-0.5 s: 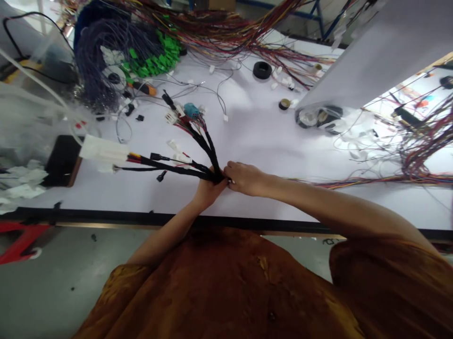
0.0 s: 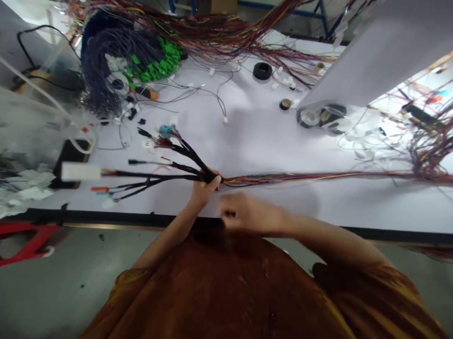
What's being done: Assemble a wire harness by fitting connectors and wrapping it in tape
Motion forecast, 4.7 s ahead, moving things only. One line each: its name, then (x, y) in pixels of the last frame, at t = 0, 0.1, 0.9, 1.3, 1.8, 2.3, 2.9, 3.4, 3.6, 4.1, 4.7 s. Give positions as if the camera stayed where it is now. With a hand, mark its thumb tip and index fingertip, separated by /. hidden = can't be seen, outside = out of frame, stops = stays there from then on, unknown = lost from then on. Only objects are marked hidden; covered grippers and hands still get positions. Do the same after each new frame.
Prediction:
branched wire harness with connectors: (220, 180) (219, 179) (221, 185) (221, 185) (229, 188) (231, 189) (223, 193) stops
small black tape roll: (229, 215) (248, 176) (253, 155) stops
nearly empty black tape roll: (285, 105) (285, 105) (285, 105) (285, 105) (285, 105) (287, 102) (237, 163) (231, 179) (230, 182) (247, 208) (235, 205)
left hand: (223, 177)/(215, 175) (221, 176)/(215, 174) (221, 199)/(223, 187) (226, 193)/(220, 191) (235, 189)/(229, 197) (235, 193)/(226, 200) (232, 163)/(234, 158) (223, 176)/(220, 180) (223, 171)/(220, 175) (222, 199)/(223, 194) (229, 198)/(232, 203)
right hand: (227, 205)/(231, 209) (238, 168)/(243, 173) (228, 189)/(226, 186) (263, 181)/(262, 181) (281, 172)/(278, 171) (291, 108)/(286, 103) (236, 169)/(239, 173) (227, 186)/(229, 190) (227, 189)/(231, 194) (245, 211)/(249, 216) (234, 209)/(237, 212)

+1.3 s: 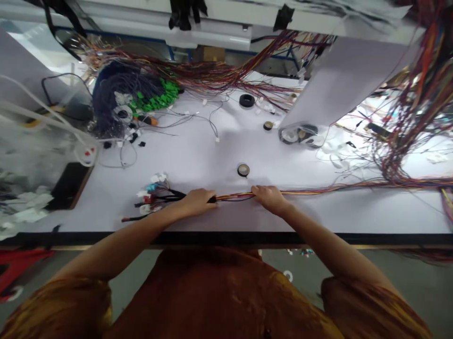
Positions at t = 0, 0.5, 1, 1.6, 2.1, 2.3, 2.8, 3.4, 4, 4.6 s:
branched wire harness with connectors: (215, 199) (223, 201) (224, 202) (217, 206) (217, 206) (217, 206) (217, 208) (217, 206) (218, 208) (221, 198)
nearly empty black tape roll: (268, 125) (268, 125) (269, 124) (227, 176) (222, 192) (222, 194) (239, 218) (228, 215) (225, 197) (229, 213)
left hand: (220, 206)/(215, 205) (227, 201)/(223, 210) (228, 205)/(220, 213) (224, 177)/(226, 172) (216, 189)/(213, 194) (216, 185)/(214, 189) (216, 212)/(217, 208) (222, 209)/(225, 215) (222, 213)/(219, 218) (223, 203)/(221, 209)
right hand: (254, 194)/(253, 193) (269, 184)/(267, 183) (273, 130)/(268, 126) (227, 182)/(230, 185) (220, 198)/(222, 202) (220, 201)/(224, 205) (238, 222)/(242, 227) (227, 220)/(230, 224) (231, 189)/(233, 188) (229, 216)/(226, 224)

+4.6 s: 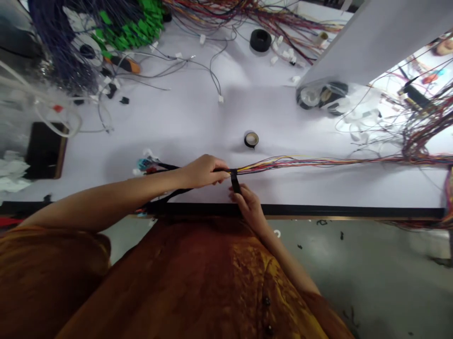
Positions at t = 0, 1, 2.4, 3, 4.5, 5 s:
branched wire harness with connectors: (228, 171) (231, 164) (226, 149) (227, 164) (216, 167) (216, 167)
nearly empty black tape roll: (236, 187) (274, 186) hidden (276, 156) hidden hidden
left hand: (230, 177)/(228, 183) (232, 171)/(230, 173) (232, 161)/(231, 160) (234, 167)/(228, 169) unknown
right hand: (236, 191)/(233, 198) (275, 192)/(272, 199) unknown

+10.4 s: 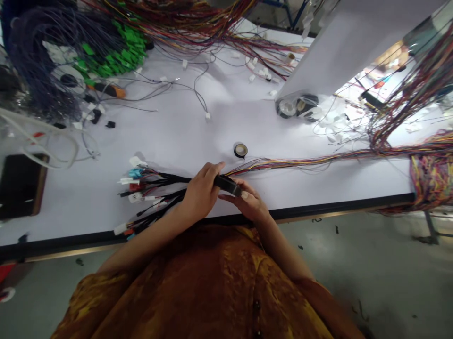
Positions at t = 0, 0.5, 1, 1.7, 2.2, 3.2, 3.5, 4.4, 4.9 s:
large black tape roll: (226, 185) (228, 187) (222, 204) (221, 216) (222, 215) (217, 207) (209, 192) (215, 207) (211, 204)
left hand: (217, 181)/(225, 166) (220, 184)/(228, 173) (225, 218)/(225, 186) (232, 227)/(226, 194) (235, 232)/(231, 193) (229, 224)/(226, 183) (228, 210)/(213, 179) (210, 209)/(211, 203) (208, 205)/(206, 200)
right hand: (242, 193)/(234, 185) (241, 192)/(235, 191) (228, 211)/(225, 201) (229, 213)/(222, 209) (232, 208)/(225, 207) (228, 206)/(229, 208) (220, 217)/(218, 198) (219, 210)/(215, 207) (214, 207)/(207, 204)

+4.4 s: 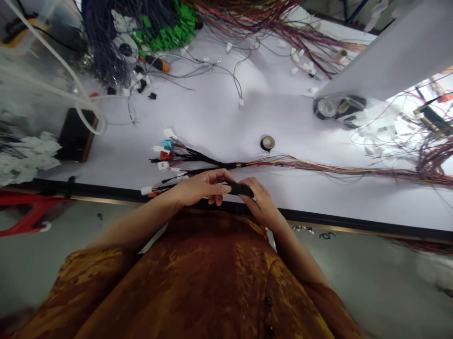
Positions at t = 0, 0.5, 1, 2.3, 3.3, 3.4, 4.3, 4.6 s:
large black tape roll: (237, 189) (233, 186) (231, 184) (224, 194) (218, 193) (217, 193) (212, 198) (213, 196)
left hand: (234, 189)/(234, 185) (232, 185)/(229, 181) (221, 185)/(226, 181) (220, 192)/(222, 191) (205, 187)/(214, 188) (203, 190)/(213, 188) (211, 197)/(215, 195) (209, 185)/(214, 192)
right hand: (240, 193)/(236, 190) (235, 189)/(229, 185) (233, 189)/(228, 183) (228, 196)/(226, 189) (229, 198)/(223, 187) (229, 197)/(223, 188) (224, 195)/(226, 194) (225, 193)/(226, 193)

